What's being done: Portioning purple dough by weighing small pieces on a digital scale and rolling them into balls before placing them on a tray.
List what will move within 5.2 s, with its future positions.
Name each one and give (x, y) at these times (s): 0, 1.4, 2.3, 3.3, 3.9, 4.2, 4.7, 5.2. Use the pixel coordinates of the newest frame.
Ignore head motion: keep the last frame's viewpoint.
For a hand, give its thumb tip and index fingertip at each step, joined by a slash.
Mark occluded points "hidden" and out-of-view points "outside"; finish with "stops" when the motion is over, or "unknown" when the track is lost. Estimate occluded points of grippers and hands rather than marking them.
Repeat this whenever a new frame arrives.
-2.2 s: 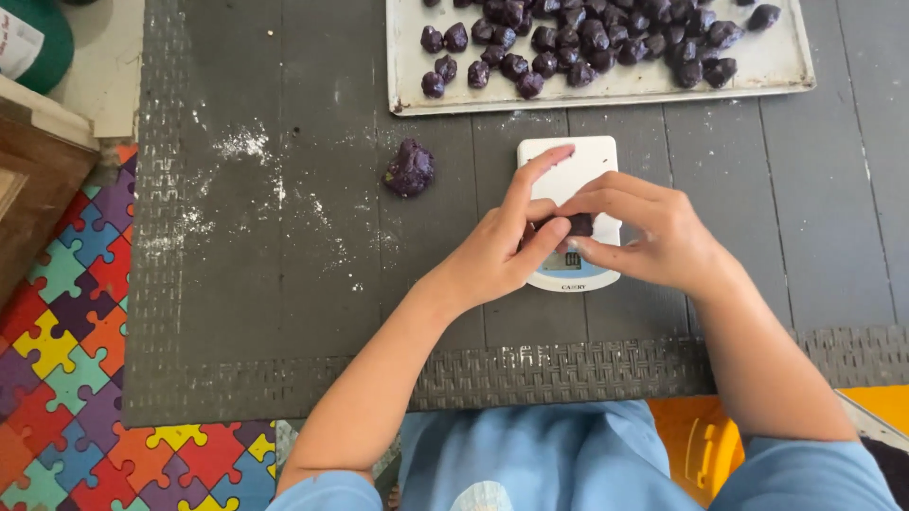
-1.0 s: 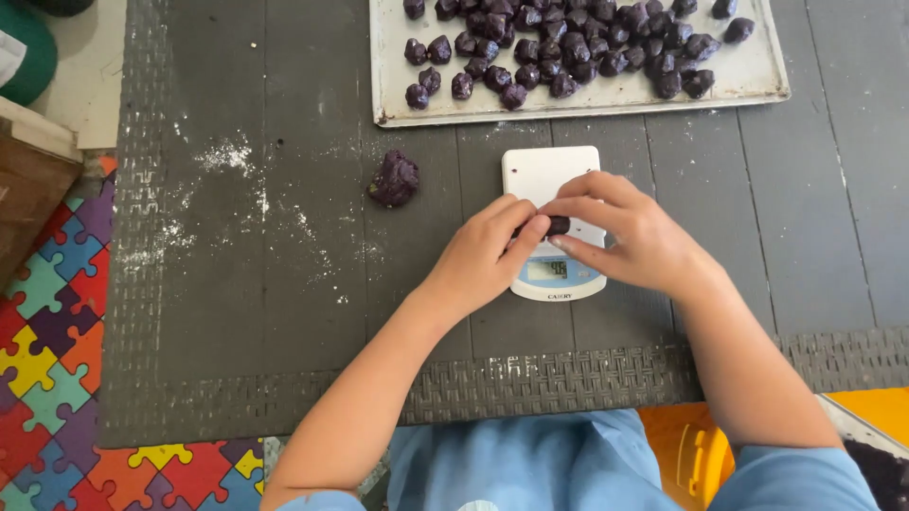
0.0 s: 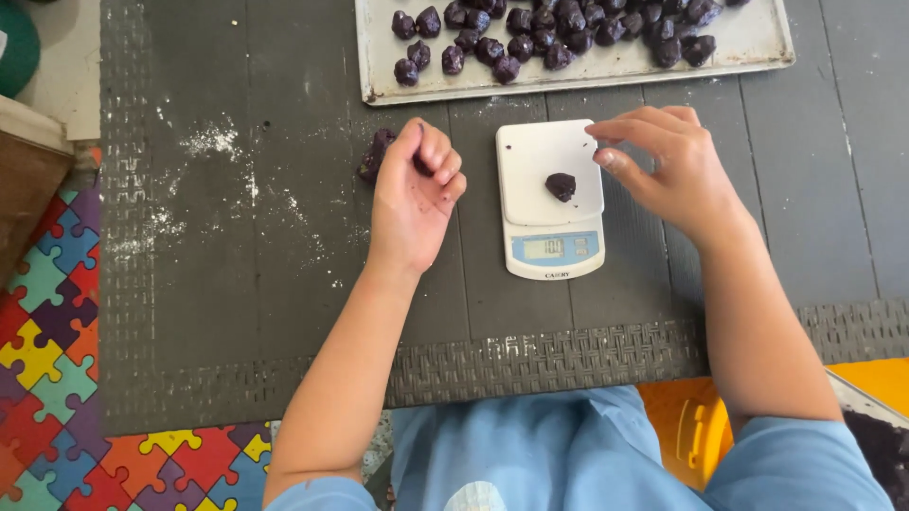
small purple dough ball: (561, 186) (570, 210) (653, 168) (537, 188) (606, 73) (578, 140) (709, 160) hidden
small purple dough ball: (422, 163) hidden (485, 161) (447, 151) (451, 128) (467, 141) (458, 146) (488, 158)
left hand: (417, 127)/(425, 156) (536, 194)/(547, 143) (487, 152)/(509, 137) (433, 135)/(468, 146) (434, 139)/(458, 101) (472, 150)/(476, 116) (449, 138)/(473, 141) (479, 154)/(488, 105)
right hand: (593, 155)/(592, 135) (540, 203)/(540, 191) (687, 134)/(625, 153) (531, 201)/(535, 140) (601, 89)/(585, 38) (588, 142)/(563, 118) (714, 171)/(678, 172) (604, 85)/(597, 11)

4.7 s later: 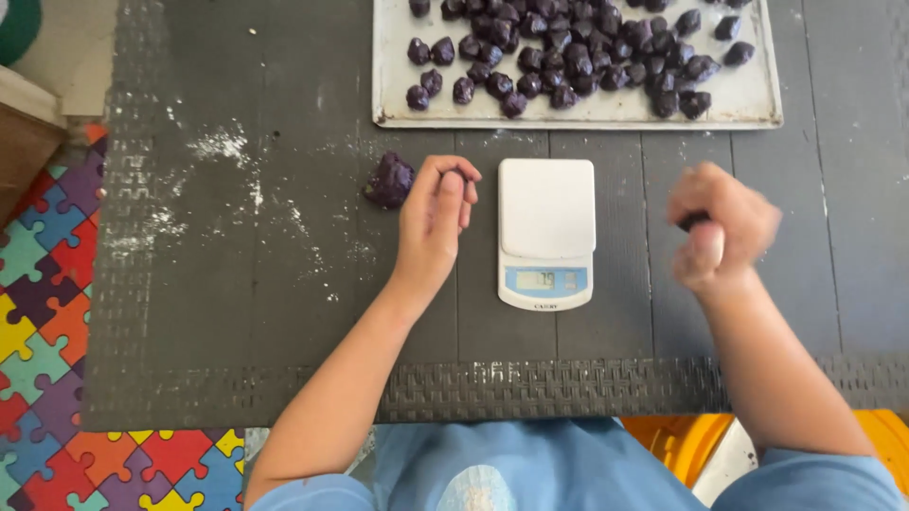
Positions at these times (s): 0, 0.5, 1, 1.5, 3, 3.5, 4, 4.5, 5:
large purple dough lump: (389, 182) (389, 182) (396, 195) (405, 211) (410, 219) (431, 201) (433, 211) (458, 206) (397, 166)
small purple dough ball: (463, 182) (490, 194) (562, 221) (562, 221) (562, 221) (546, 218) (546, 239) (581, 215) (615, 191)
left hand: (455, 176)/(477, 179) (482, 193)/(494, 145) (416, 180)/(402, 147) (377, 145)/(413, 192) (400, 145)/(415, 212) (520, 231)/(504, 223) (539, 243)/(521, 248) (467, 185)/(455, 171) (381, 130)/(413, 130)
right hand: (696, 233)/(665, 224) (603, 143)/(602, 79) (640, 185)/(616, 143) (583, 223)/(570, 193) (614, 190)/(618, 158) (537, 235)/(541, 206) (530, 254)/(534, 225) (595, 242)/(600, 248) (604, 197)/(602, 174)

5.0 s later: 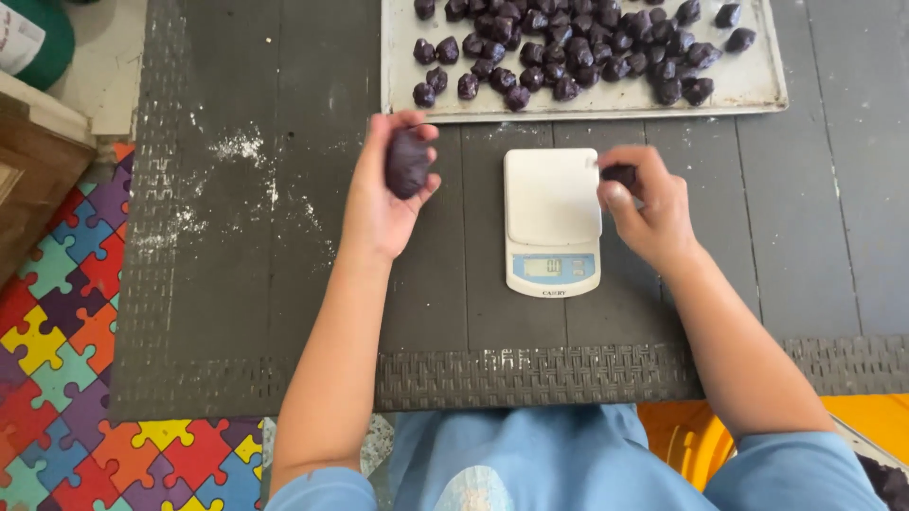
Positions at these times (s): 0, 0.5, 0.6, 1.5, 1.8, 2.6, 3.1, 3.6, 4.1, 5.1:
large purple dough lump: (406, 162) (416, 183) (427, 179) (545, 225) (540, 232) (241, 127) (288, 182) (344, 214) (206, 97) (279, 157)
left hand: (390, 125)/(421, 125) (412, 133)/(427, 147) (417, 130)/(436, 147) (527, 243)/(510, 147) (497, 215)/(477, 140) (242, 74)/(230, 42) (345, 192)/(333, 157) (368, 232)/(354, 187) (215, 101)/(190, 62) (307, 149)/(276, 109)
right hand: (608, 184)/(606, 163) (685, 192)/(680, 196) (767, 43)/(745, 66) (605, 121)/(573, 48) (618, 142)/(575, 77) (794, 172)/(740, 144) (714, 176)/(685, 169) (749, 176)/(718, 172) (738, 177)/(706, 177) (717, 188)/(690, 191)

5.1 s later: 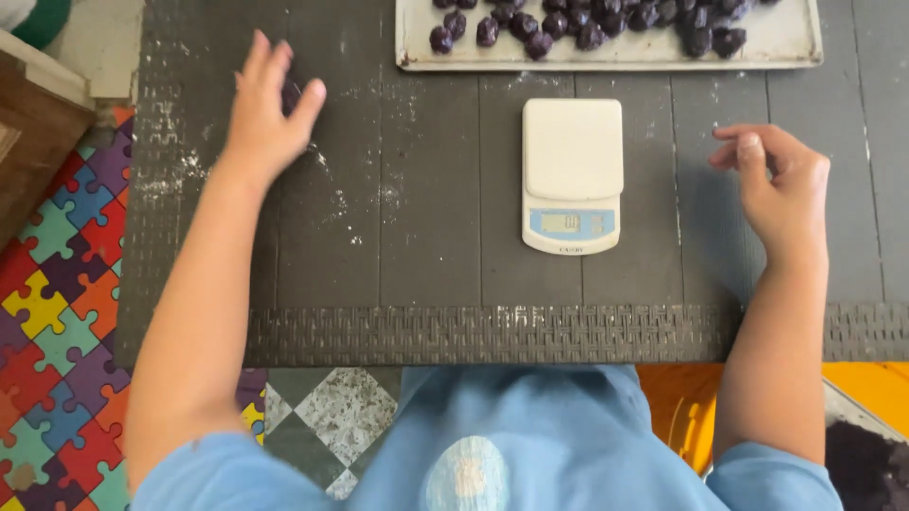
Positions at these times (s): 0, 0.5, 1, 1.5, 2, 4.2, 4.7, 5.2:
large purple dough lump: (288, 97) (309, 147) (331, 201) (293, 224) (271, 129) (547, 99) (550, 120) (612, 132)
left hand: (319, 85)/(285, 42) (374, 198)/(368, 148) (340, 210)/(322, 172) (294, 224)/(296, 190) (276, 134)/(282, 104) outside (466, 31)/outside (576, 151)/(559, 65)
right hand: (753, 130)/(722, 136) (742, 134)/(716, 143) (750, 135)/(723, 144) (738, 143)/(712, 152) (730, 141)/(705, 150) (633, 137)/(590, 41) (638, 105)/(576, 27) (690, 46)/outside

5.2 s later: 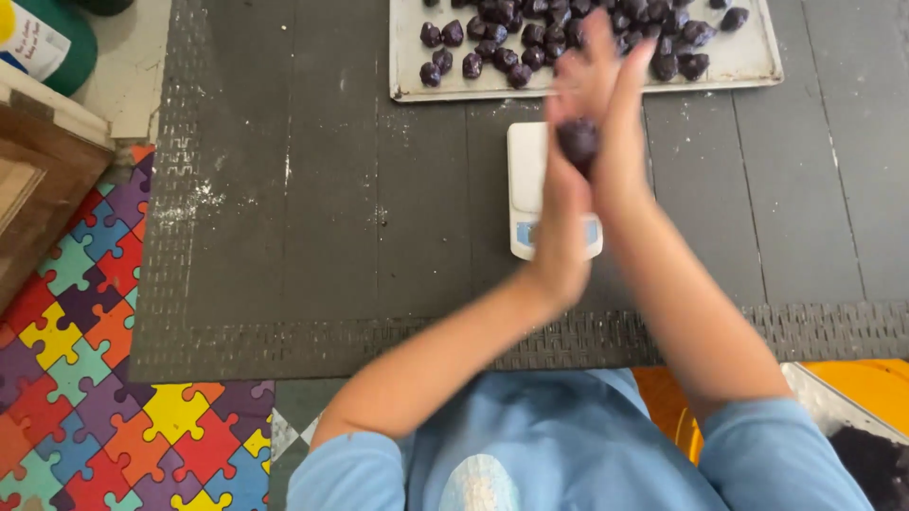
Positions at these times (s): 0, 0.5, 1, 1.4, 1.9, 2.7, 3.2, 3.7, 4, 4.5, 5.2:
white digital scale: (551, 192) (553, 188) (643, 163) (643, 163) (643, 163) (643, 163) (643, 163) (643, 163) (643, 163) (587, 172) (578, 166)
large purple dough lump: (578, 145) (414, 138) (507, 167) (567, 224) (472, 201) (545, 236) (489, 154) (486, 149) (456, 157) (493, 184) (528, 222)
left hand: (544, 161)/(529, 89) (405, 105)/(428, 96) (483, 47)/(491, 30) (217, 227)/(200, 176) (457, 171)/(459, 113) (555, 193)/(561, 232) (479, 141)/(506, 170) (472, 136)/(496, 163) (439, 119)/(476, 134) (493, 146)/(522, 165) (539, 212)/(532, 248)
right hand: (637, 68)/(581, 30) (497, 213)/(500, 195) (553, 106)/(540, 88) (563, 280)/(532, 230) (442, 174)/(435, 110) (574, 227)/(552, 160) unknown

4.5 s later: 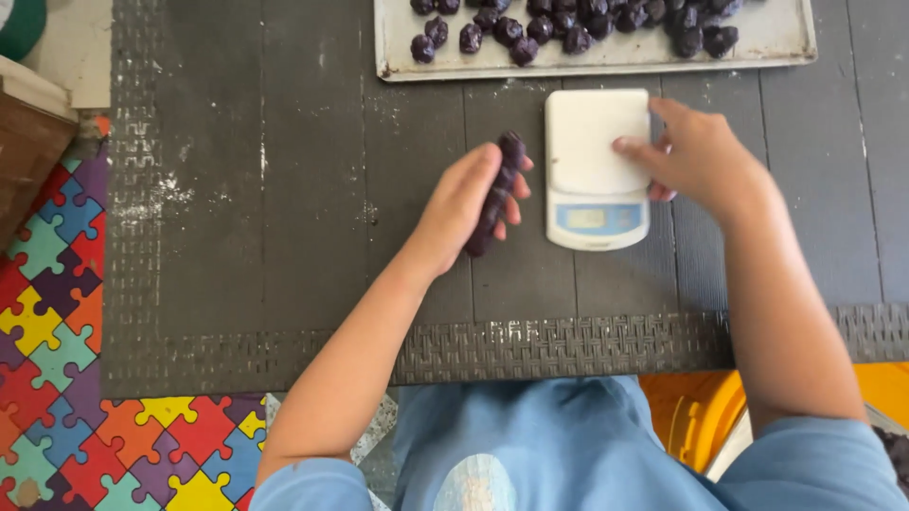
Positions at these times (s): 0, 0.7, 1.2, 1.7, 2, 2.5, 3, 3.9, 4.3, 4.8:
large purple dough lump: (496, 194) (536, 241) (424, 167) (502, 214) (504, 211) (507, 207) (401, 155) (416, 163) (415, 163) (424, 170)
small oblong purple dough piece: hidden (566, 231) (580, 152) stops
left hand: (496, 151)/(528, 169) (548, 228)/(539, 264) (413, 119)/(456, 88) (514, 179)/(524, 209) (537, 214)/(535, 240) (506, 178)/(524, 209) (375, 112)/(398, 84) (387, 108)/(426, 122) (398, 114)/(427, 123) (408, 113)/(449, 123)
right hand: (631, 140)/(653, 101) (546, 248)/(537, 222) (665, 85)/(678, 65) (580, 177)/(565, 156) (543, 224)/(533, 209) (612, 151)/(626, 136) (658, 99)/(643, 96) (653, 120)/(649, 123) (617, 172)/(590, 155) (664, 150)/(642, 110)

